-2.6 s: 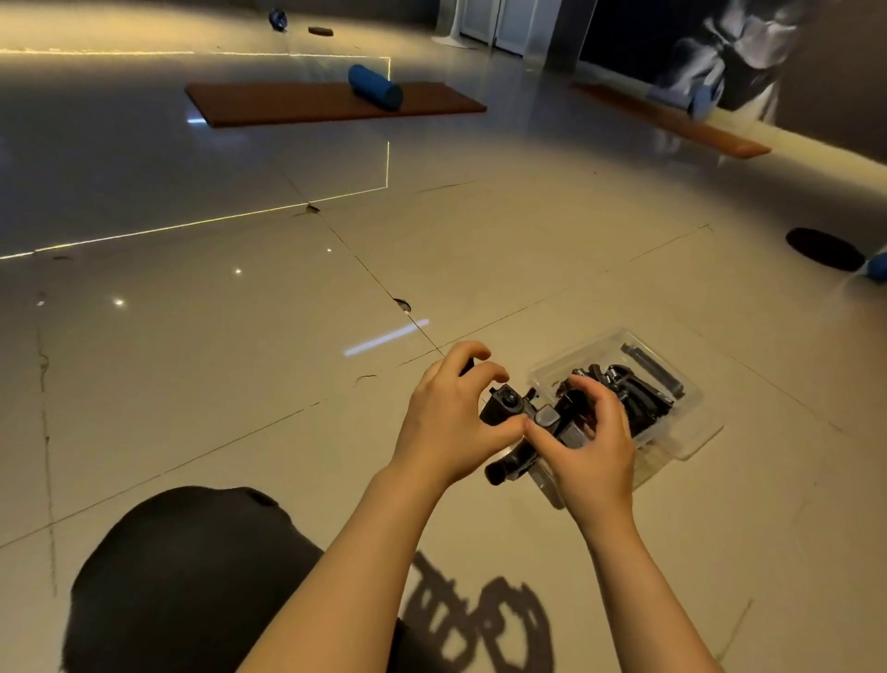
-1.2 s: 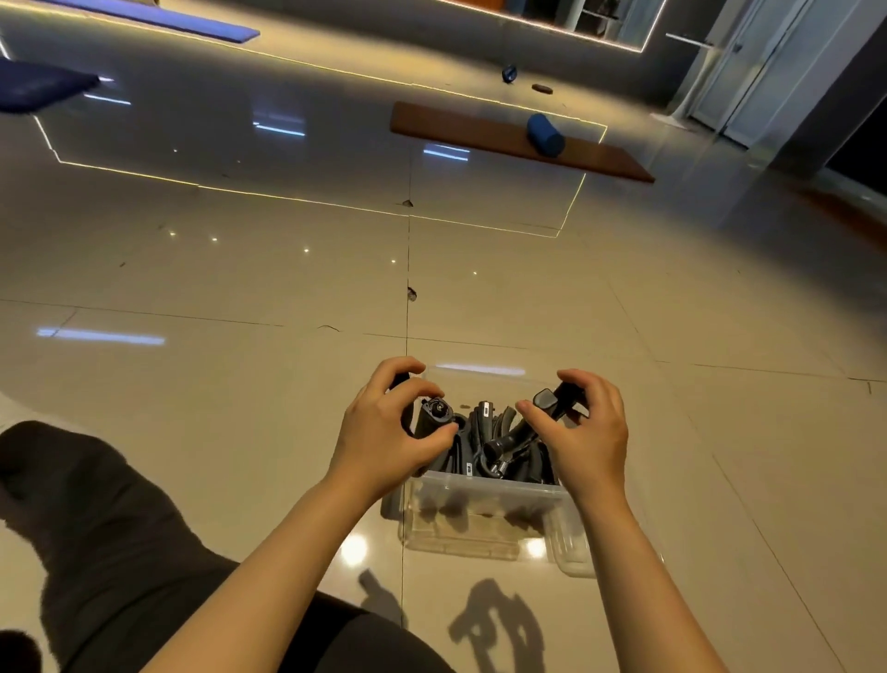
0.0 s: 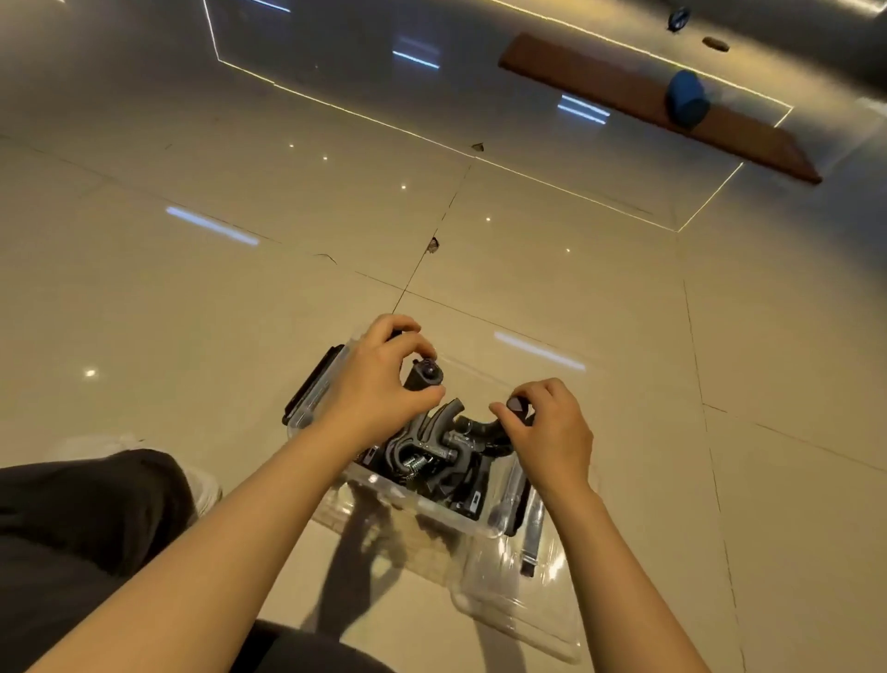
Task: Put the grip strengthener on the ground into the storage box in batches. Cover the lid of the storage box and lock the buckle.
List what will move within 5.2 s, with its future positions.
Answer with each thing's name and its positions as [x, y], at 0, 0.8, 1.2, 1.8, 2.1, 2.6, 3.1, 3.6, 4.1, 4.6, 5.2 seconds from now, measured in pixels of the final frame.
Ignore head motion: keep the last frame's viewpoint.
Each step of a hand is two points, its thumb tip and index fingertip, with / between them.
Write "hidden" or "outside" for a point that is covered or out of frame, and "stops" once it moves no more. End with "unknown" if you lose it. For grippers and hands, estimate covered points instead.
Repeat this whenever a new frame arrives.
black grip strengthener: [413, 369] [413, 402] [387, 408] [379, 403] [364, 405] [365, 415] [365, 415] [365, 415] [365, 415] [365, 415] hidden
black grip strengthener: [496, 429] [473, 449] [464, 456] [473, 455] [473, 455] [473, 455] [473, 455] [473, 455] [473, 455] hidden hidden
clear plastic lid with black handle: [524, 562] [524, 562] [524, 562] [524, 562] [524, 562] [524, 562] [524, 562] [529, 528] [532, 527] [574, 447] [417, 413]
left hand: [442, 386]/[434, 360] [438, 409]/[431, 387] [412, 416]/[405, 393] [398, 406]/[378, 344] [344, 444]/[297, 379] [342, 458]/[312, 395] [441, 505]/[437, 446] [484, 545]/[477, 488] [462, 541]/[475, 492] [534, 475]/[553, 426] [352, 429]/[327, 389]
right hand: [494, 401]/[511, 401] [448, 492]/[463, 471] [448, 498]/[442, 469] [395, 416]/[372, 382] [381, 426]/[364, 408] [379, 453]/[364, 446] [533, 481]/[552, 456] [551, 597]/[588, 567] [598, 601]/[609, 594] [602, 518]/[620, 496] [452, 540]/[423, 496]

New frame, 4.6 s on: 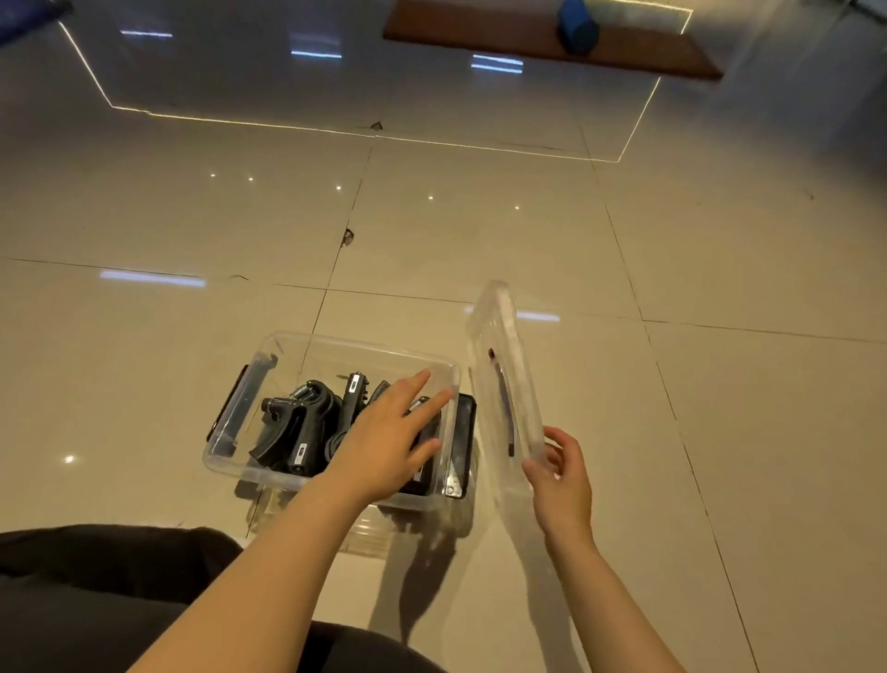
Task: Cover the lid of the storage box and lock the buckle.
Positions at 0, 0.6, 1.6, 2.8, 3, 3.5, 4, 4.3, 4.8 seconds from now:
clear plastic lid with black handle: [502, 395] [341, 406] [335, 410] [340, 407] [346, 411] [347, 415] [349, 416] [349, 412] [338, 405]
left hand: [441, 435]/[449, 381] [263, 442]/[229, 409] [387, 473]/[356, 415] [339, 441]/[330, 407] [244, 420]/[208, 406] [238, 406]/[189, 412] [232, 411]/[219, 390] [234, 403]/[221, 368] [288, 417]/[288, 393]
right hand: [525, 455]/[539, 430] [394, 519]/[351, 486] [413, 444]/[444, 400] [401, 459]/[431, 409] [303, 450]/[316, 396] [268, 443]/[282, 403] [265, 445]/[281, 408] [267, 442]/[284, 405] [304, 412]/[335, 384]

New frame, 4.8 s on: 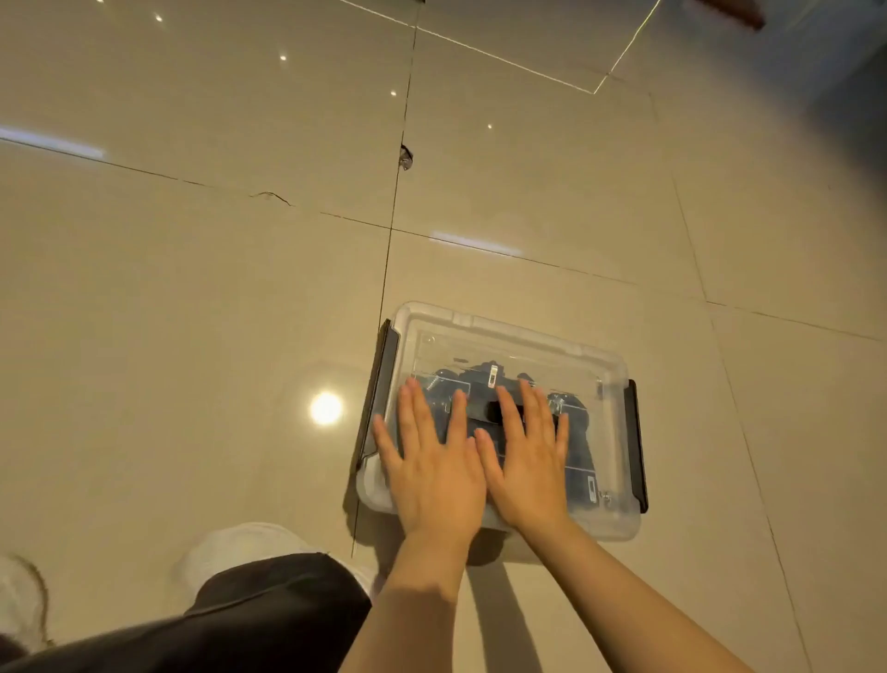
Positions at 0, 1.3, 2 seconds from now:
clear plastic lid with black handle: [506, 413] outside outside
clear storage box with black buckles: [502, 427] outside outside
left hand: [470, 438]/[445, 397] outside outside
right hand: [482, 429]/[499, 387] outside outside

